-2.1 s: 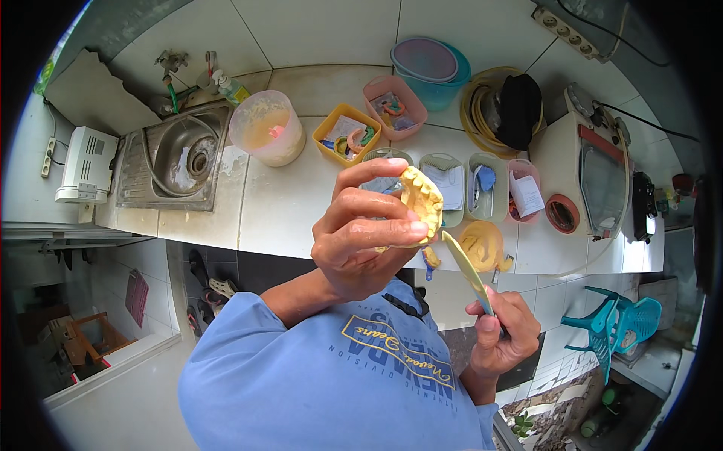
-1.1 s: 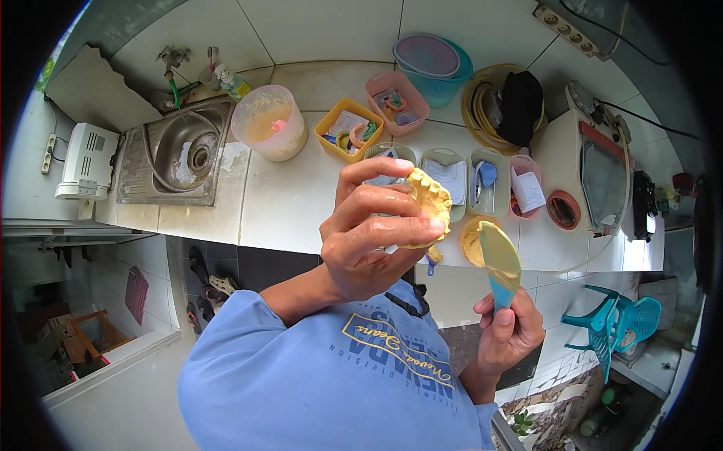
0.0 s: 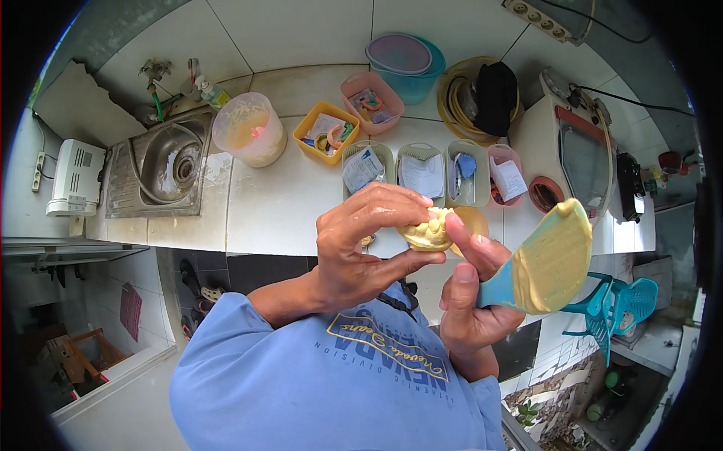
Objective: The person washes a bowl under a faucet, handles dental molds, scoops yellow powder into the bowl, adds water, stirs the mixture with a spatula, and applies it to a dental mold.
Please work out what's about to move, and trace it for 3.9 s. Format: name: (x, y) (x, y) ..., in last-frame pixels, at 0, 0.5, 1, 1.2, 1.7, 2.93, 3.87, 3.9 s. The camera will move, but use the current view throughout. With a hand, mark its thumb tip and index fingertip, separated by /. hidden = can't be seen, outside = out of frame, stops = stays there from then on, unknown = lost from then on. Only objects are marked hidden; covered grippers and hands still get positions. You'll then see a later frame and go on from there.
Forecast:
yellow plaster dental cast: (428, 230) (441, 228) (441, 229) (443, 232) (445, 248) (444, 235) (309, 134) (312, 133)
blue mixing spatula: (520, 280) (539, 173) (553, 196) (546, 197) (582, 223) (564, 246) (509, 256) (509, 258)
left hand: (438, 255)/(426, 217) (439, 260)/(437, 216) (439, 258)/(440, 209) (437, 259)/(441, 207) (429, 265)/(449, 219) (442, 263)/(444, 204) (309, 137)/(304, 129) (311, 135)/(307, 127)
right hand: (462, 268)/(480, 237) (476, 229)/(502, 185) (496, 232)/(504, 192) (495, 238)/(494, 196) (514, 252)/(532, 195) (518, 259)/(524, 249) (498, 268)/(498, 259) (498, 268)/(498, 260)

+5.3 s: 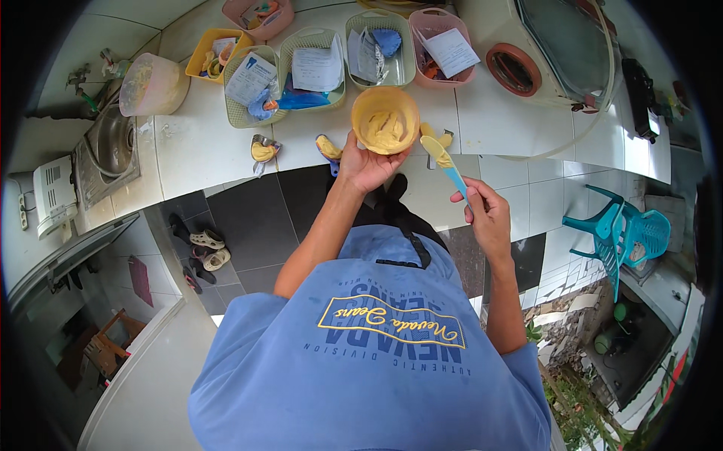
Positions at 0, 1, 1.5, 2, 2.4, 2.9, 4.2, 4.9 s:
blue mixing spatula: (450, 169) (423, 170) (381, 191) (388, 199) (403, 210) (403, 215) (358, 225) (406, 181)
orange mixing bowl: (385, 120) (382, 134) (330, 154) (338, 154) (362, 166) (372, 174) (320, 188) (375, 144)
impression tray with orange mold: hidden hidden (443, 76) (443, 76) (450, 69) (494, 139) (473, 120) (473, 120)
metal impression tray with yellow plaster: (441, 139) (441, 139) (441, 139) (441, 139) (441, 139) (441, 139) (400, 141) (395, 140)
white paper slip: (451, 52) (451, 52) (444, 32) (444, 33) (439, 27) (446, 55) stops
left hand: (356, 121)/(395, 118) (351, 118)/(384, 104) (306, 145)/(337, 129) (316, 142)/(343, 127) (330, 147)/(363, 136) (338, 151)/(370, 142) (286, 169)/(321, 152) (330, 119)/(367, 103)
right hand: (468, 185)/(457, 176) (467, 90)/(458, 84) (448, 56)/(448, 46) (429, 63)/(455, 42) (438, 51)/(453, 54) (513, 126)/(507, 127) (402, 162)/(400, 161) (434, 188)/(434, 168)

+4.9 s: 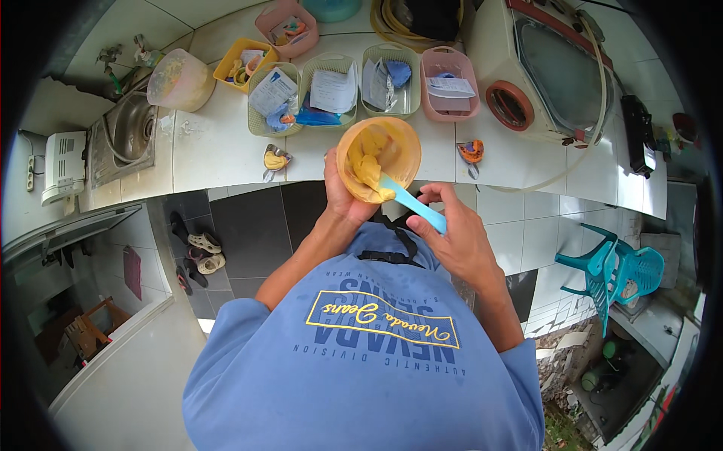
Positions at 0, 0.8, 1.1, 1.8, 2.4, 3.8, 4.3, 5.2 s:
blue mixing spatula: (402, 196) (486, 159) (481, 206) (486, 188) (503, 191) (523, 196) (519, 163) (490, 154)
orange mixing bowl: (378, 159) (460, 166) (458, 174) (468, 175) (465, 170) (436, 201) (477, 196) (433, 218)
left hand: (341, 134)/(376, 125) (423, 150)/(447, 134) (424, 161)/(444, 144) (436, 160)/(459, 145) (427, 156)/(455, 140) (402, 187)/(429, 172) (454, 176)/(480, 170) (409, 199)/(430, 182)
right hand: (426, 203)/(428, 187) (518, 180)/(506, 162) (502, 206)/(490, 200) (515, 204)/(503, 186) (519, 211)/(509, 197) (538, 206)/(529, 196) (531, 174)/(526, 166) (508, 158)/(502, 151)

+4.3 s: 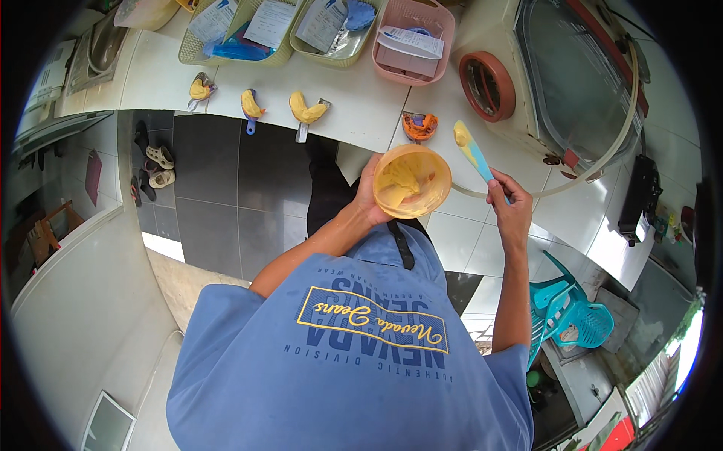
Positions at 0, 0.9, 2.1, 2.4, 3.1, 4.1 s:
blue mixing spatula: (479, 160) (444, 136) (389, 195) (339, 176) (200, 132) (262, 154)
orange mixing bowl: (411, 180) (343, 190) (349, 162) (333, 145) (240, 64) (215, 155)
left hand: (389, 148)/(426, 151) (317, 160)/(356, 146) (321, 140)/(366, 130) (302, 121)/(347, 112) (196, 71)/(228, 42) (189, 146)/(212, 120)
right hand: (489, 178)/(487, 167) (467, 149)/(462, 138) (416, 193)/(427, 183) (401, 156)/(390, 159) (226, 138)/(216, 123) (383, 181)/(384, 156)

